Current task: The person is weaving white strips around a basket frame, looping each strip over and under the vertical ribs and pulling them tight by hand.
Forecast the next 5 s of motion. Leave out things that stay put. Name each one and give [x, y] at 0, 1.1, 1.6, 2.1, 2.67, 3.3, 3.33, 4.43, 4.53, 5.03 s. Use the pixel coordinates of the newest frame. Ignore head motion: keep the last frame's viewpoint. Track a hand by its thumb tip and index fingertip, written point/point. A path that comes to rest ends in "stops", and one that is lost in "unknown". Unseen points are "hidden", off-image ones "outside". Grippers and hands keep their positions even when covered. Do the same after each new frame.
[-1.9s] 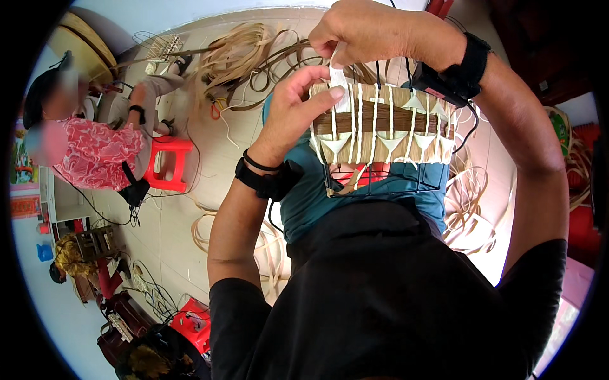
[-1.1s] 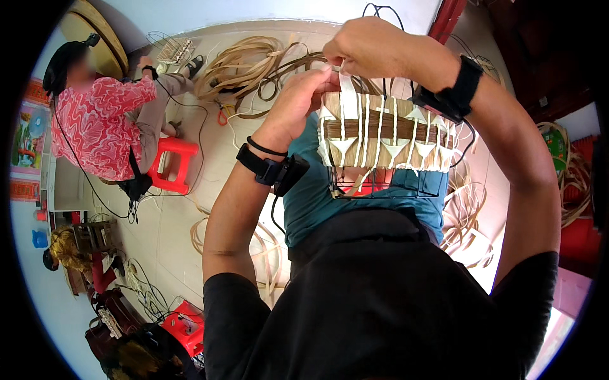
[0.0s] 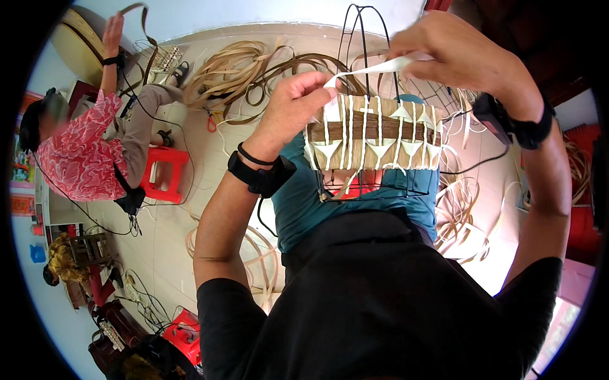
white flat weaving strip: [390, 66] [396, 161] [434, 160] [422, 170] [432, 26] [396, 14] [394, 12] [357, 9] [360, 8] [304, 31]
partly woven wire basket frame: [374, 131] [372, 137] [372, 148] [375, 147] [370, 131] [364, 127] [364, 127] [370, 133] stops
left hand: [334, 90]/[341, 86] [345, 89]/[355, 98] [342, 101]/[347, 110] [348, 99]/[355, 106] [339, 84]/[345, 91] [334, 101]/[338, 95] [335, 101]/[338, 95] [327, 92]/[349, 89] [330, 98]/[346, 97] [336, 113]/[338, 102]
right hand: [408, 71]/[402, 58] [409, 230]/[397, 227] [423, 239]/[415, 230] [398, 261]/[390, 258] [413, 141]/[403, 127] [358, 95]/[353, 87] [358, 94]/[352, 87] [423, 101]/[414, 99] [409, 100]/[402, 98] [354, 82]/[351, 82]

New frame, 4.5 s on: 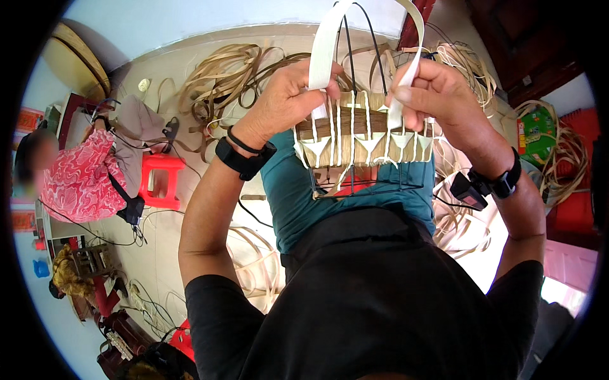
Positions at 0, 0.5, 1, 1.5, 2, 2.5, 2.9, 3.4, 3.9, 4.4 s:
white flat weaving strip: [344, 4] [290, 30] [285, 28] [272, 28] [275, 27] [304, 17] [300, 23] [287, 27] [298, 27] [286, 17]
left hand: [320, 95]/[336, 93] [326, 110]/[328, 99] [327, 105]/[328, 81] [307, 105]/[295, 89] [329, 122]/[330, 111] [325, 122]/[326, 110] [325, 120]/[324, 116] [326, 122]/[325, 116] [324, 127]/[321, 121] [321, 125]/[321, 121]
right hand: [398, 92]/[390, 90] [342, 77]/[339, 77] [328, 76]/[328, 73] [326, 74]/[326, 70] [328, 78]/[329, 76] [333, 79]/[334, 78] [333, 81]/[332, 79] [332, 77]/[327, 75] [336, 78]/[331, 74] [338, 85]/[330, 78]

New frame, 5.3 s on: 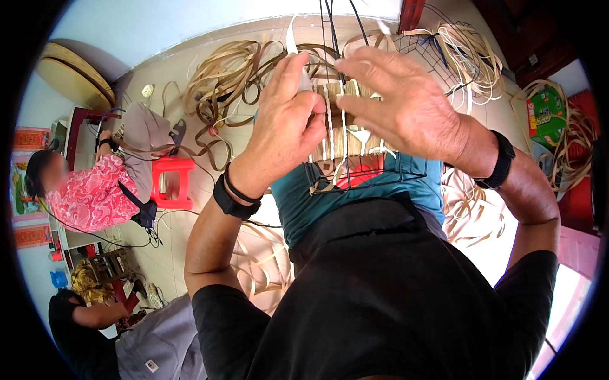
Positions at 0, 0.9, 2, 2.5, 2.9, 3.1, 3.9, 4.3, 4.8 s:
white flat weaving strip: [291, 25] [290, 27] outside [284, 12] [305, 6] [350, 49] outside outside [317, 2]
right hand: [368, 112]/[350, 88] [358, 130]/[336, 109] [383, 3]/outside [371, 18]/[368, 21] [390, 62]/[366, 62] [389, 101]/[383, 108] [391, 14]/outside [366, 10]/[334, 0] [364, 68]/[335, 60]

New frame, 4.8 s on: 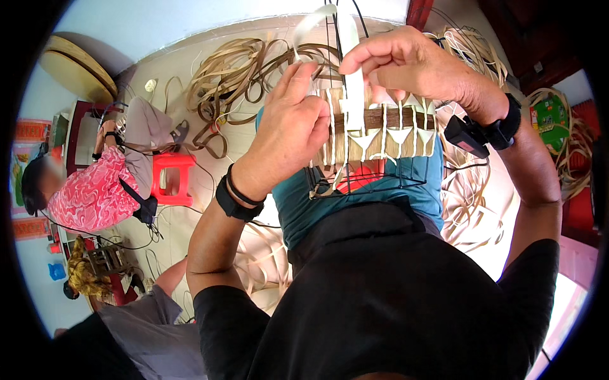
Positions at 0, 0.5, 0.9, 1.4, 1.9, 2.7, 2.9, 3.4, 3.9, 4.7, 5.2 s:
white flat weaving strip: [328, 9] [313, 18] [312, 7] [296, 10] [292, 14] [301, 20] [300, 21] [291, 27] [294, 35] [313, 21] [306, 28]
partly woven wire basket frame: [364, 122] [363, 135] [365, 131] [367, 128] [365, 126] [368, 128] stops
left hand: [323, 118]/[319, 115] [325, 130]/[322, 127] [325, 126]/[324, 122] [324, 124]/[322, 121] [322, 122]/[321, 119] [325, 123]/[323, 122] [326, 124]/[324, 124] [327, 124]/[324, 121] [327, 124]/[325, 120] [325, 127]/[324, 127] [326, 126]/[326, 121]
right hand: [374, 82]/[344, 72] [344, 83]/[340, 73] [332, 82]/[325, 62] [327, 96]/[304, 68] [329, 101]/[298, 29] [331, 95]/[301, 29] [332, 96]/[300, 31] [336, 99]/[295, 36] [330, 102]/[286, 47] [329, 94]/[288, 60] [329, 104]/[282, 73]

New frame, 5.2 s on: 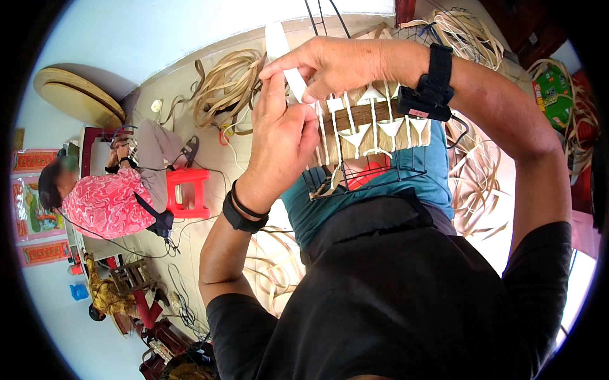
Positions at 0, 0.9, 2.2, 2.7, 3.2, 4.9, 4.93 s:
white flat weaving strip: [274, 30] [296, 28] [271, 35] [281, 33] [278, 38] [334, 162] [332, 171]
partly woven wire basket frame: [354, 118] [354, 120] [346, 131] [356, 124] [347, 121] [351, 114] [352, 112]
left hand: [309, 119]/[307, 114] [308, 123]/[307, 117] [320, 122]/[317, 112] [318, 118]/[315, 108] [312, 114]/[314, 104] [278, 91]/[279, 80] [282, 91]/[285, 82]
right hand: [308, 98]/[261, 76] [313, 93]/[280, 59] [345, 145]/[342, 140] [345, 135]/[343, 127] [345, 131]/[337, 126] [380, 258]/[386, 252] [377, 252]/[383, 245]

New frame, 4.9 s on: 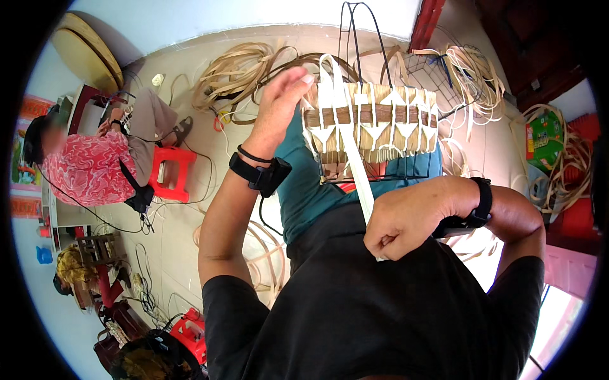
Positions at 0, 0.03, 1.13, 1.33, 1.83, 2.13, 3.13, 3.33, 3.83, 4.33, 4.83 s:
white flat weaving strip: [354, 157] [351, 164] [362, 173] [369, 180] [375, 186] [373, 191] [384, 197] [381, 193] [377, 191] [388, 198] [375, 193]
left hand: [310, 81]/[309, 73] [313, 82]/[315, 76] [332, 70]/[339, 64] [329, 79]/[339, 71] [338, 84]/[342, 80] [333, 97]/[334, 90] [327, 83]/[335, 88] [322, 87]/[332, 86] [330, 95]/[332, 94] [322, 89]/[325, 91] [316, 90]/[322, 99]
right hand: [386, 252]/[390, 248] [385, 246]/[389, 241] [374, 199]/[364, 194] [393, 218]/[384, 216] [407, 222]/[396, 223] [402, 236]/[394, 236] [369, 174]/[367, 162] [371, 170]/[373, 163] [367, 176]/[375, 179] [375, 168]/[384, 169] [342, 106]/[342, 102]

